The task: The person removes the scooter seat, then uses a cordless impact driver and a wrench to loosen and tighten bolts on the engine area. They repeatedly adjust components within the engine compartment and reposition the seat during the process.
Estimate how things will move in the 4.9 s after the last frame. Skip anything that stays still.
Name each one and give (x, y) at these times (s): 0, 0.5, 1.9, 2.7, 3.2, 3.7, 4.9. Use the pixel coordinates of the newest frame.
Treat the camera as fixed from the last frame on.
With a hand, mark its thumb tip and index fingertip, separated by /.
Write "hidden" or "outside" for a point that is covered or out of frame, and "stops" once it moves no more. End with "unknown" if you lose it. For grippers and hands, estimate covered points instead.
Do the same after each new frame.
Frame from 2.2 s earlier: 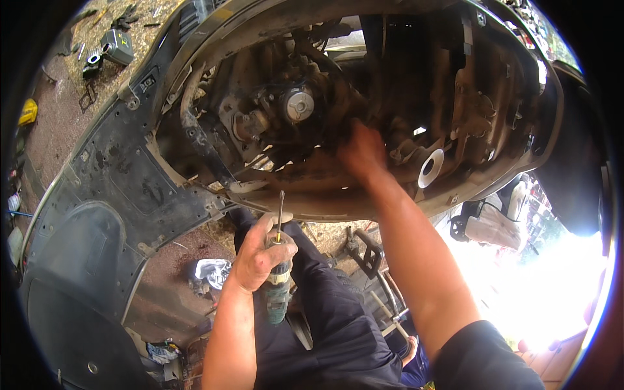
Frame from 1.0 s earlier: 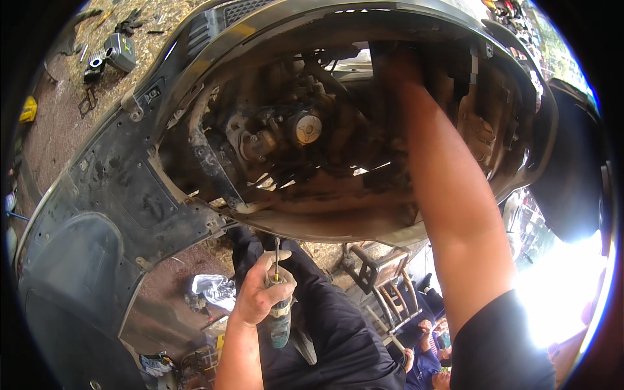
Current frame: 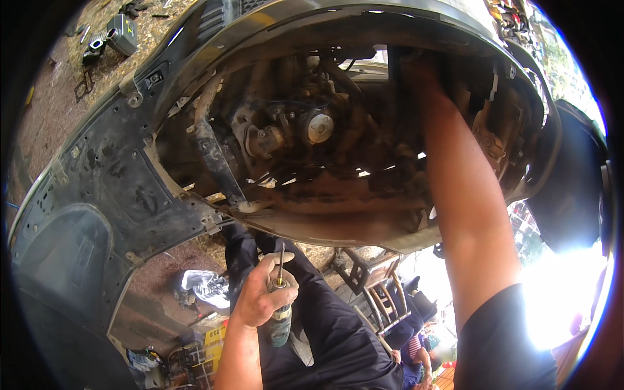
teal cordless driver: (280, 314) (281, 315) (290, 317) (245, 309) (242, 317) (194, 285) (154, 182)
left hand: (292, 292)/(289, 257) (292, 293)/(290, 258) (300, 295)/(298, 260) (221, 278)/(224, 244) (206, 284)/(211, 254) (136, 247)/(148, 241) (196, 259)/(195, 253)
right hand: (401, 46)/(411, 25) (402, 48)/(411, 27) (391, 57)/(394, 36) (400, 94)/(401, 74) (396, 124)/(398, 111) (288, 298)/(284, 280) (279, 150)/(277, 149)

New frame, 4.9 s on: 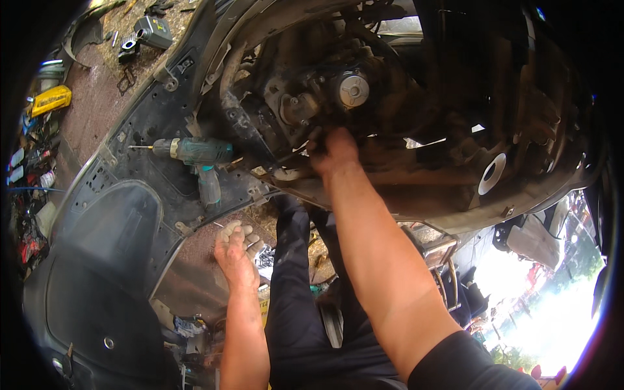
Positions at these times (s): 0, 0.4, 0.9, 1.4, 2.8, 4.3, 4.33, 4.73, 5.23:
teal cordless driver: (201, 156) (201, 156) (201, 156) (201, 156) (201, 156) (201, 156) (201, 156) (201, 154) (201, 197)
left hand: (237, 227)/(237, 222) (231, 304)/(223, 295) outside outside outside outside outside outside outside
right hand: (324, 120)/(321, 119) (114, 236)/(146, 179) unknown

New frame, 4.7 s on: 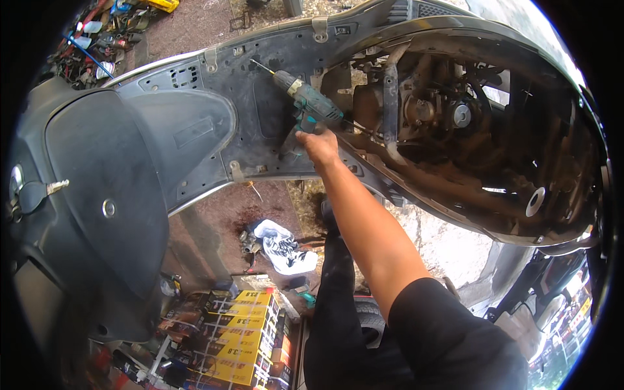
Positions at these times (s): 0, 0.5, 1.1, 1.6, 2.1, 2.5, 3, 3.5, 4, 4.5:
teal cordless driver: (312, 105) (314, 131) (533, 166) (533, 137) (532, 133) (534, 134) (536, 134) (533, 132) stops
left hand: outside/(101, 387) (108, 377)/(97, 373) (117, 383)/(104, 380) outside/(108, 386) outside/(105, 386) outside/(107, 387) outside/(106, 389) stops
right hand: (296, 133)/(315, 131) (300, 146)/(304, 154) (496, 161)/(493, 152) (502, 135)/(499, 132) (505, 128)/(496, 133) (506, 127)/(498, 137) (508, 130)/(506, 141) stops

